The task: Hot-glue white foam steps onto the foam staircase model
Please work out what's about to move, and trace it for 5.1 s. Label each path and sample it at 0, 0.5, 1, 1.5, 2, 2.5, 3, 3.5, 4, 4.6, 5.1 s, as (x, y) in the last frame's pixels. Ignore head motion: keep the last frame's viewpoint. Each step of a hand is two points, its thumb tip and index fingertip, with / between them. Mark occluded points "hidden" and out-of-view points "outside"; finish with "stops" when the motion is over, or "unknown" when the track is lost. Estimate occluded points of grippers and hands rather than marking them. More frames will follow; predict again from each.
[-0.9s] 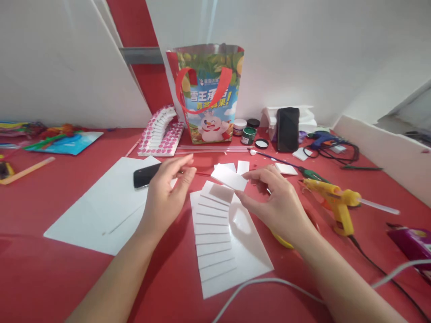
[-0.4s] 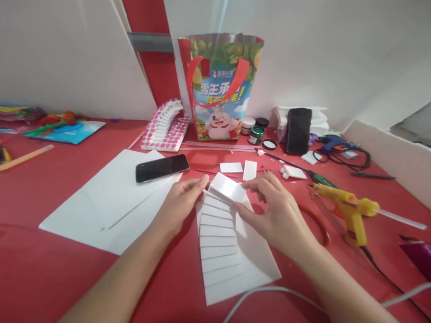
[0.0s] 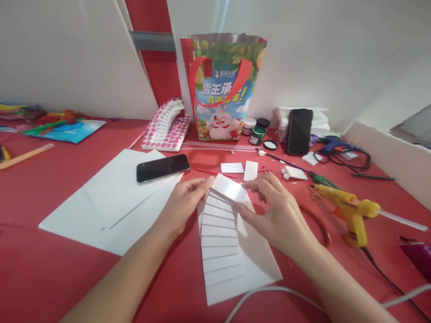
white foam staircase model on base sheet: (229, 243) (229, 243) (229, 243) (229, 243) (229, 243) (229, 243) (232, 251) stops
left hand: (217, 179)/(209, 196) (217, 179)/(210, 196) (216, 178)/(208, 197) (219, 178)/(211, 195) (220, 180)/(217, 187) (217, 176)/(212, 193) (221, 183)/(216, 193) (224, 186)/(215, 196) stops

